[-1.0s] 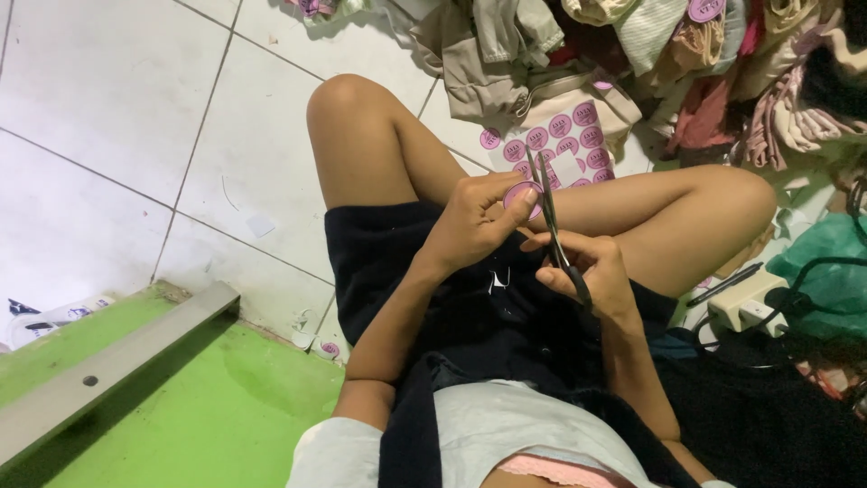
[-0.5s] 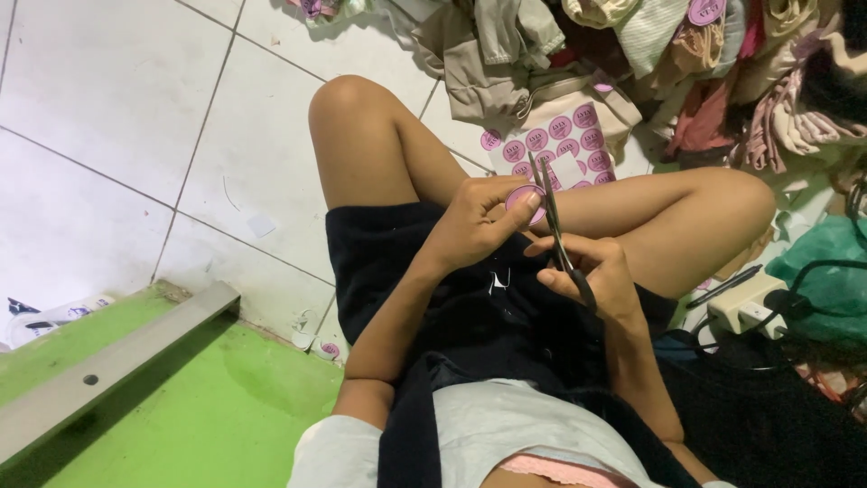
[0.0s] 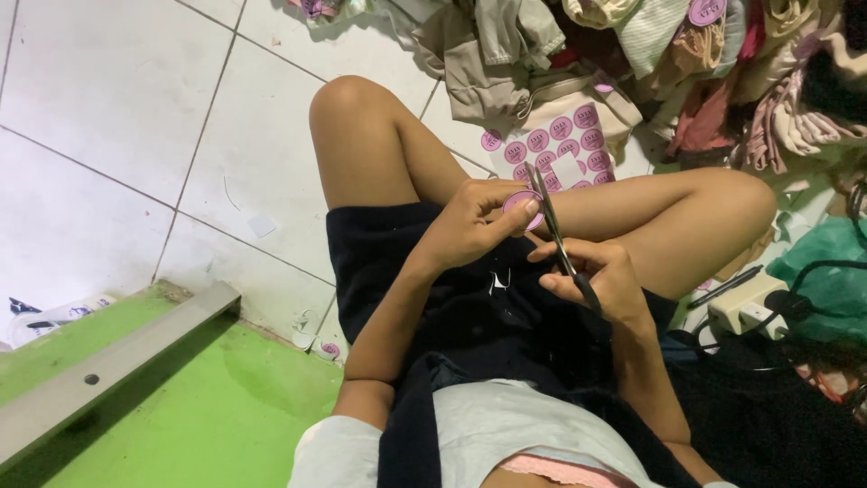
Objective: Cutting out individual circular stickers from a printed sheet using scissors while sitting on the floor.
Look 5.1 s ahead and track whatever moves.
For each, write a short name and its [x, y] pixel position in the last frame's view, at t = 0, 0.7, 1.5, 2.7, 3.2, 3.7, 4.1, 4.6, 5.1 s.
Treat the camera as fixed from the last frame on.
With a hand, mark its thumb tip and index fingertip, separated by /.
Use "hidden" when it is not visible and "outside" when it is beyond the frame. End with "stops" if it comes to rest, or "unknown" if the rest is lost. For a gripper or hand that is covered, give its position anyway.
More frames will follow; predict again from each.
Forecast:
black-handled metal scissors: [555, 233] [560, 241] [565, 226] [550, 226] [551, 228] [541, 222] [595, 175] [644, 201] [650, 209]
round pink sticker: [523, 210] [523, 216] [539, 188] [524, 196] [521, 198] [502, 197] [522, 219] [546, 210] [555, 201]
left hand: [540, 203]/[514, 237] [540, 212]/[512, 244] [522, 176]/[532, 215] [532, 186]/[523, 216] [533, 187]/[519, 218] [514, 190]/[502, 220] [535, 229]/[500, 234] [540, 226]/[524, 200] [553, 242]/[540, 224]
right hand: [539, 280]/[538, 256] [546, 284]/[543, 262] [536, 262]/[543, 239] [519, 267]/[522, 244] [529, 272]/[531, 251] [527, 258]/[527, 251] [541, 217]/[545, 188] [564, 203]/[590, 193] [571, 200]/[600, 195]

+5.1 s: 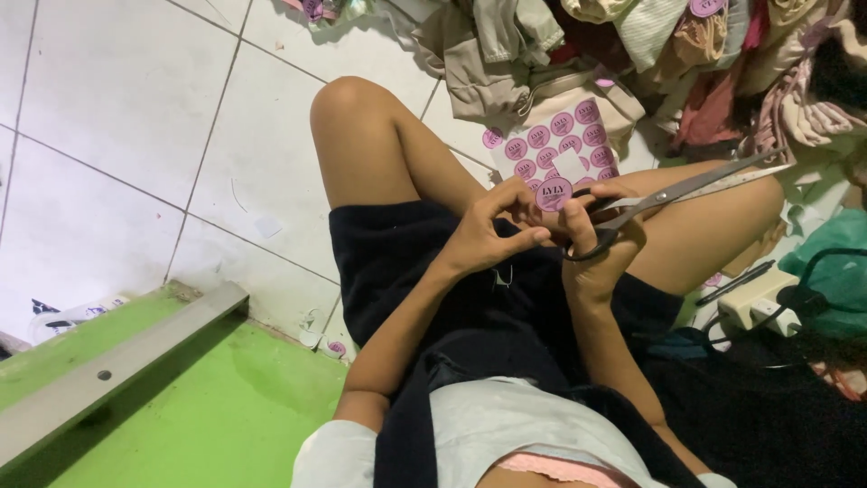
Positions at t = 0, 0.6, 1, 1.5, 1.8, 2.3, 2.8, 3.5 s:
black-handled metal scissors: [650, 201] [649, 201] [674, 159] [652, 139] [650, 139] [528, 84] [550, 81] [635, 84]
round pink sticker: [554, 195] [548, 195] [597, 159] [592, 149] [589, 150] [502, 117] [501, 125] [501, 125]
left hand: [553, 236]/[539, 218] [553, 223]/[531, 175] [480, 412]/[545, 336] [452, 461]/[513, 464] [447, 324]/[504, 345] outside [496, 242]/[519, 240] [577, 166]/[586, 160]
right hand: [570, 193]/[600, 188] [564, 194]/[592, 190] [612, 161]/[633, 156] [601, 153]/[623, 141] [600, 153]/[620, 142] [513, 120]/[518, 99] [547, 111]/[554, 84] [617, 116]/[631, 96]

